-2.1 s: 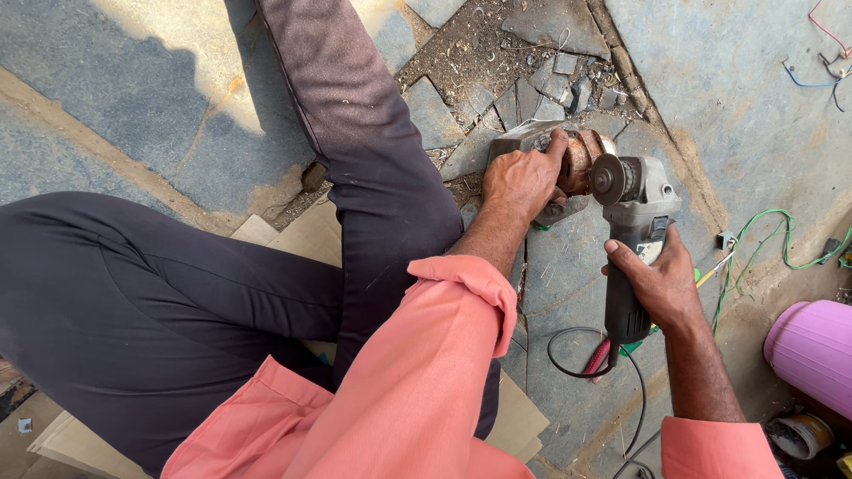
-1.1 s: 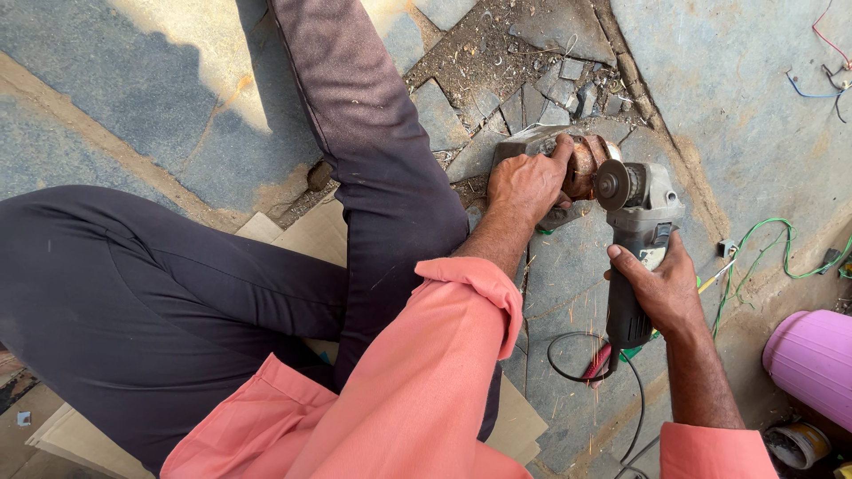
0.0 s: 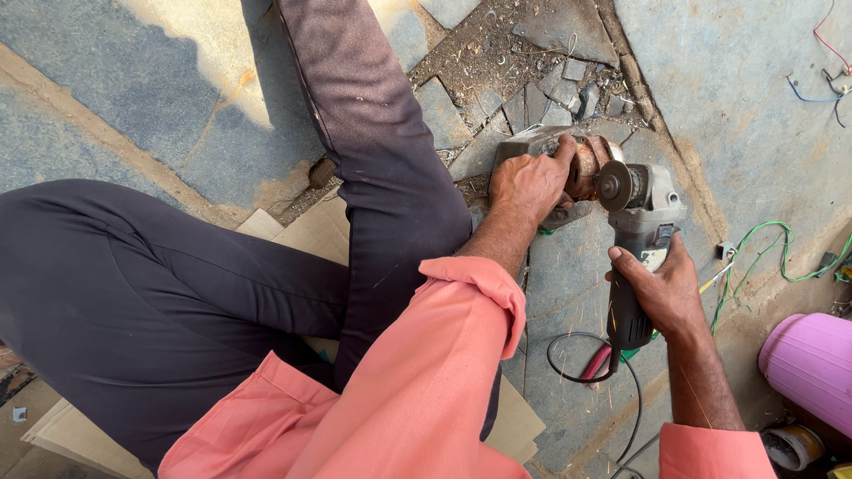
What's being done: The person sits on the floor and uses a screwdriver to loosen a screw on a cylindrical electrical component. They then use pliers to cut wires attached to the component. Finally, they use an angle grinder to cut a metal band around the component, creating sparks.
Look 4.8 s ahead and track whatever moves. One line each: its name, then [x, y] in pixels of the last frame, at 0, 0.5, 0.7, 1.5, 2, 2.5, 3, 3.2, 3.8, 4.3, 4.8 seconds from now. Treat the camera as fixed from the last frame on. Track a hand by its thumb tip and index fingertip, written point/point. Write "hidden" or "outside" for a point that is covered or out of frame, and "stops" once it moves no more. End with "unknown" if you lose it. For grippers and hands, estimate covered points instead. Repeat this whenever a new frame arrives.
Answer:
grey and black angle grinder: [640, 247] [639, 247] [639, 248] [638, 245] [636, 245] [634, 245] [632, 259] [640, 279] [626, 351] [597, 384] [600, 379]
rusty cylindrical electric motor: [590, 166] [588, 166] [588, 167] [589, 164] [585, 166] [585, 166] [585, 169] [585, 171] [563, 184] [551, 191] [543, 211]
left hand: [568, 197]/[560, 131] [567, 197]/[559, 132] [565, 193]/[558, 131] [566, 195]/[557, 130] [564, 195]/[554, 132] [564, 198]/[555, 132] [558, 189]/[552, 137] [557, 201]/[556, 140] [504, 173]/[508, 157] [513, 178]/[501, 175] [494, 196]/[490, 191]
right hand: [615, 252]/[640, 235] [613, 252]/[638, 234] [613, 253]/[635, 236] [614, 249]/[635, 233] [610, 250]/[634, 234] [610, 251]/[633, 234] [608, 267]/[632, 249] [621, 281]/[635, 270] [631, 352]/[620, 339] [642, 389]/[587, 372] [646, 388]/[590, 367]

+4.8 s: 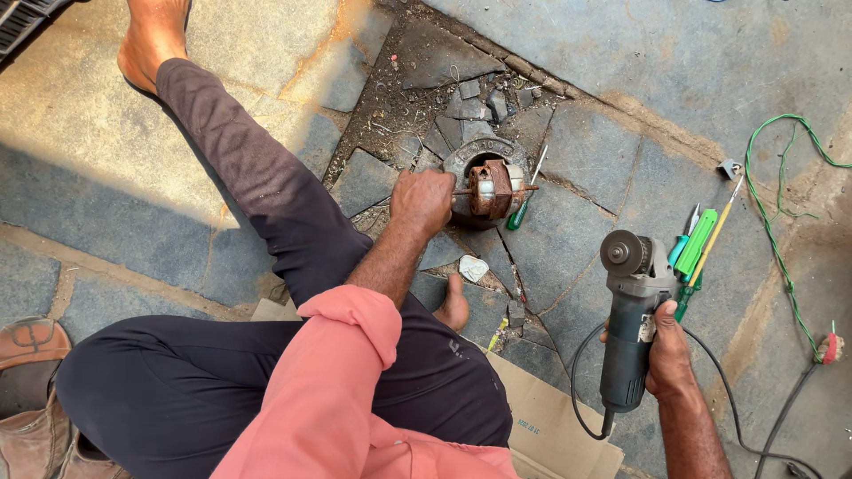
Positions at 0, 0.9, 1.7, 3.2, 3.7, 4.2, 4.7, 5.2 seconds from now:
grey and black angle grinder: [631, 315] [618, 310] [612, 306] [599, 290] [587, 229] [571, 186] stops
rusty cylindrical electric motor: [495, 189] [490, 167] [505, 181] [494, 161] stops
left hand: [446, 197]/[443, 195] [455, 187]/[453, 184] [468, 193]/[472, 187] [465, 187]/[460, 182] [475, 185]/[463, 189] [495, 189]/[467, 148] [502, 186]/[466, 145] [504, 184]/[469, 160]
right hand: [674, 306]/[622, 308] [654, 298]/[609, 303] [645, 294]/[602, 301] [630, 274]/[589, 284] [564, 244]/[587, 214] [543, 203]/[573, 163] stops

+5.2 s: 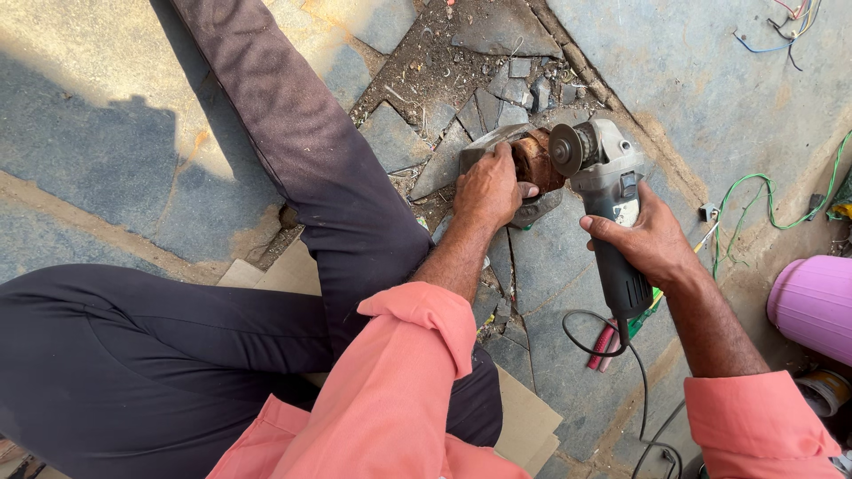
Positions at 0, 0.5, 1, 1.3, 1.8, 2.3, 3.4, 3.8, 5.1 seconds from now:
grey and black angle grinder: [612, 213] [610, 215] [607, 229] [607, 232] [608, 232] [606, 232] [611, 235] [619, 232] [629, 229]
rusty cylindrical electric motor: [538, 160] [537, 161] [539, 169] [542, 172] [543, 171] [543, 172] [547, 172] [552, 170] [556, 164]
left hand: [538, 192]/[503, 153] [539, 191]/[507, 172] [542, 198]/[509, 178] [547, 200]/[506, 181] [540, 200]/[505, 183] [542, 201]/[508, 184] [544, 198]/[513, 183] [547, 196]/[513, 183] [534, 175]/[520, 184]
right hand: [585, 222]/[611, 191] [584, 222]/[609, 193] [584, 232]/[610, 205] [581, 236]/[613, 210] [585, 238]/[614, 211] [582, 239]/[612, 212] [585, 240]/[633, 210] [589, 240]/[631, 211] [599, 235]/[639, 205]

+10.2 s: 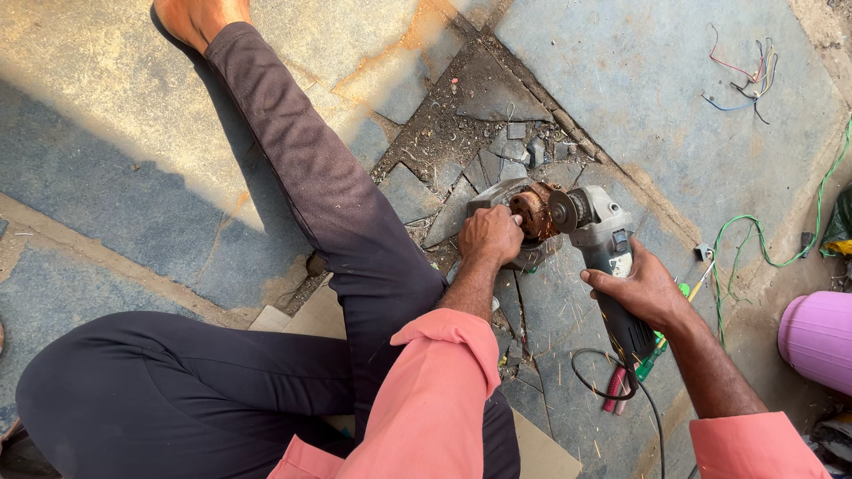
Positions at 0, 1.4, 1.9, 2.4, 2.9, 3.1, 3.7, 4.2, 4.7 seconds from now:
right hand: [585, 277]/[608, 249] [603, 276]/[618, 252] [585, 280]/[609, 249] stops

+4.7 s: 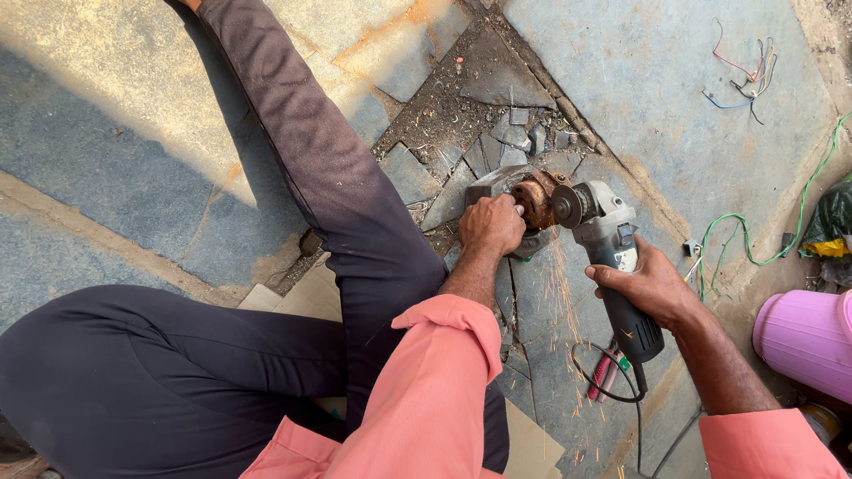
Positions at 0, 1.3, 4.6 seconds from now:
grey and black angle grinder: [614, 262] [626, 348] hidden
rusty cylindrical electric motor: [538, 198] [516, 195] [763, 392]
left hand: [523, 209]/[510, 217] [494, 217]/[486, 209] outside
right hand: [590, 274]/[607, 252] [662, 337]/[617, 337] unknown

